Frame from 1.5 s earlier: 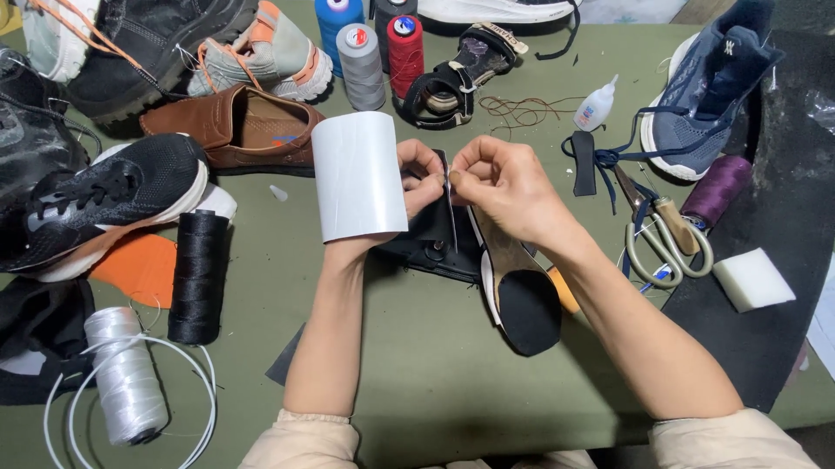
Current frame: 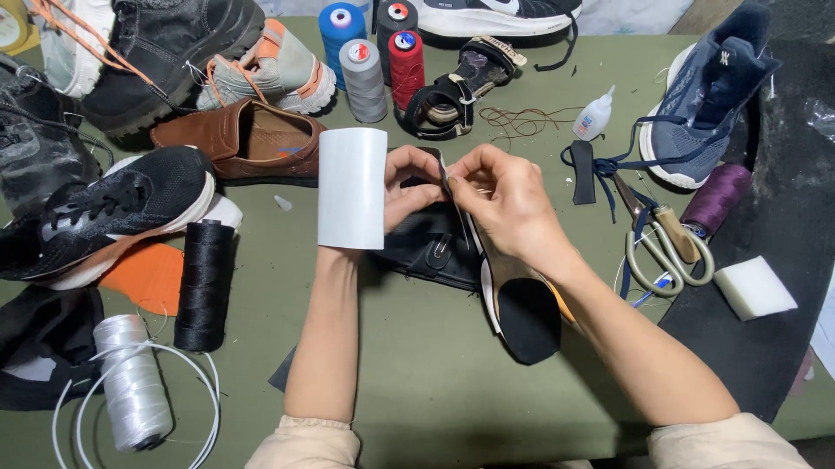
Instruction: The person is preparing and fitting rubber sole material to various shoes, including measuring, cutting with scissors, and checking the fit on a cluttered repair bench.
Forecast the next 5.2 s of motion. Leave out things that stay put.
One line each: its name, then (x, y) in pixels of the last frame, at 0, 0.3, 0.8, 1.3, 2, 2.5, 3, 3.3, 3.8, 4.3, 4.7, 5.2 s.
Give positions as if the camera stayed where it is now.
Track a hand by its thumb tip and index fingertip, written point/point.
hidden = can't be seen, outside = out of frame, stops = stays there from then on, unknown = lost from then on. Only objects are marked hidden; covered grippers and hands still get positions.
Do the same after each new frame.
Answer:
black rubber sheet with white backing: (369, 189) (366, 190) (370, 196) (372, 206) (375, 211) (399, 194) (403, 258) (381, 272) (396, 262) (379, 226) (397, 195) (377, 197)
left hand: (445, 187)/(441, 173) (441, 184)/(436, 172) (443, 172)/(442, 175) (422, 177)/(434, 186) (437, 180)/(440, 173) (262, 182)/(334, 132) (386, 208)/(349, 149) (348, 175)/(301, 147) (442, 231)/(436, 169) (405, 180)/(388, 153) (407, 140)/(391, 119) (384, 137)/(364, 117)
right hand: (453, 182)/(453, 179) (443, 185)/(449, 184) (447, 178)/(446, 179) (444, 186)/(445, 176) (470, 172)/(467, 174) (513, 170)/(508, 169) (472, 207)/(470, 207) (484, 216)/(479, 218) (480, 199)/(473, 201) (654, 106)/(640, 112) (705, 151)/(690, 164) (737, 189)/(726, 206)

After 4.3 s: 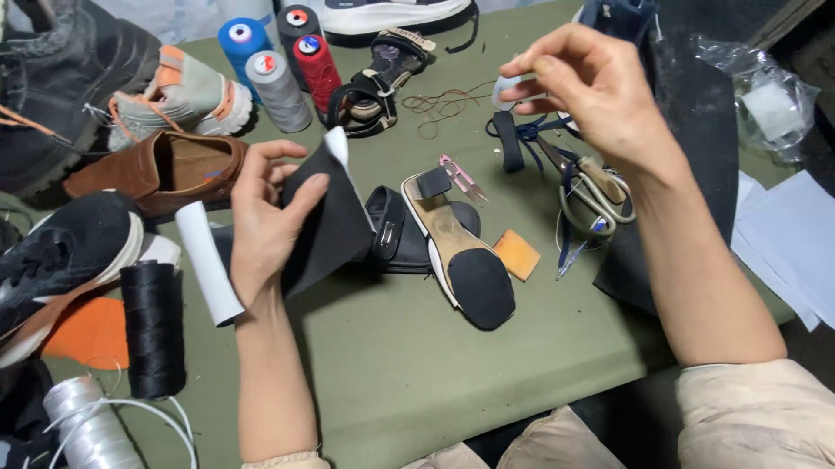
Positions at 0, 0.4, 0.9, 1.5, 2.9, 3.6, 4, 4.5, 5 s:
black rubber sheet with white backing: (311, 228) (321, 194) (300, 199) (279, 209) (306, 245) (290, 236) (315, 234) (314, 247) (297, 249)
left hand: (326, 177)/(302, 155) (318, 139)/(297, 121) (293, 140)/(267, 124) (280, 144)/(257, 128) (352, 167)/(342, 158) (322, 158)/(317, 150) (350, 162)/(348, 154) (360, 182)/(360, 169) (347, 180)/(345, 166)
right hand: (531, 63)/(522, 71) (600, 98)/(591, 113) (641, 128)/(635, 145) (518, 170)/(521, 179) (377, 177)/(374, 158) (533, 167)/(534, 167) (392, 171)/(381, 167) (389, 184)/(385, 190) (383, 175)/(380, 178)

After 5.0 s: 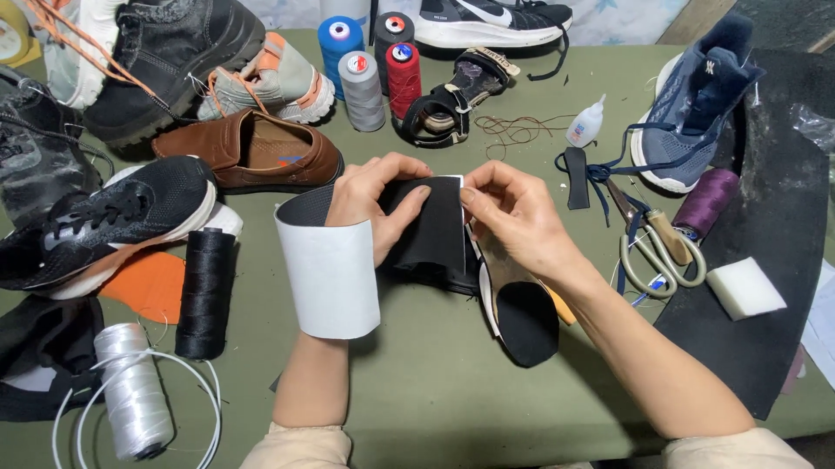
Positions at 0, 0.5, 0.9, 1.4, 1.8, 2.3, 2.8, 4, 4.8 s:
black rubber sheet with white backing: (365, 248) (365, 257) (361, 252) (362, 250) (361, 253) (360, 252) (346, 250) (352, 259) (352, 255)
large metal scissors: (650, 242) (650, 242) (650, 242) (650, 242) (650, 242) (650, 242) (650, 242) (663, 242) (751, 246)
small black rubber strip: (577, 177) (577, 177) (577, 177) (577, 177) (577, 177) (577, 177) (592, 175) (575, 208) (575, 208)
wooden-handled awl: (669, 237) (669, 237) (669, 237) (669, 237) (669, 237) (669, 237) (669, 237) (669, 237) (699, 212)
left hand: (427, 190)/(429, 176) (423, 189)/(427, 175) (413, 189)/(415, 176) (413, 187)/(415, 174) (418, 188)/(422, 174) (418, 184)/(422, 169) (403, 178)/(405, 163) stops
right hand: (463, 192)/(458, 194) (494, 177)/(487, 176) (626, 217)/(634, 220) (618, 245)/(643, 228) (645, 266)/(665, 246) (625, 227)/(639, 217) (587, 185)/(581, 186) (648, 277)/(681, 241) (739, 262)/(745, 227)

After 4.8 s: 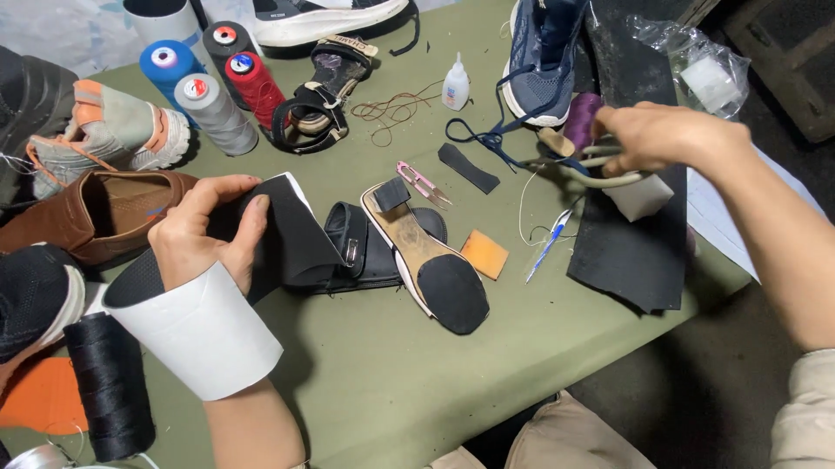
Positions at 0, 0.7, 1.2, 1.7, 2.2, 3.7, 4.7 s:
black rubber sheet with white backing: (235, 293) (225, 288) (230, 289) (233, 285) (233, 280) (239, 278) (317, 271)
large metal scissors: (584, 163) (592, 155) (591, 112) (605, 103) (642, 18) (285, 264) (431, 199)
wooden-handled awl: (556, 141) (483, 153) stops
left hand: (260, 199)/(253, 183) (254, 196)/(248, 181) (262, 196)/(256, 181) (265, 194)/(260, 177) (259, 192)/(254, 176) (265, 187)/(257, 172) (354, 209)/(353, 190)
right hand: (609, 173)/(606, 140) (612, 172)/(640, 132) (620, 123)/(640, 72) (616, 135)/(646, 82) outside/(633, 53) (413, 248)/(423, 218) (450, 221)/(458, 208)

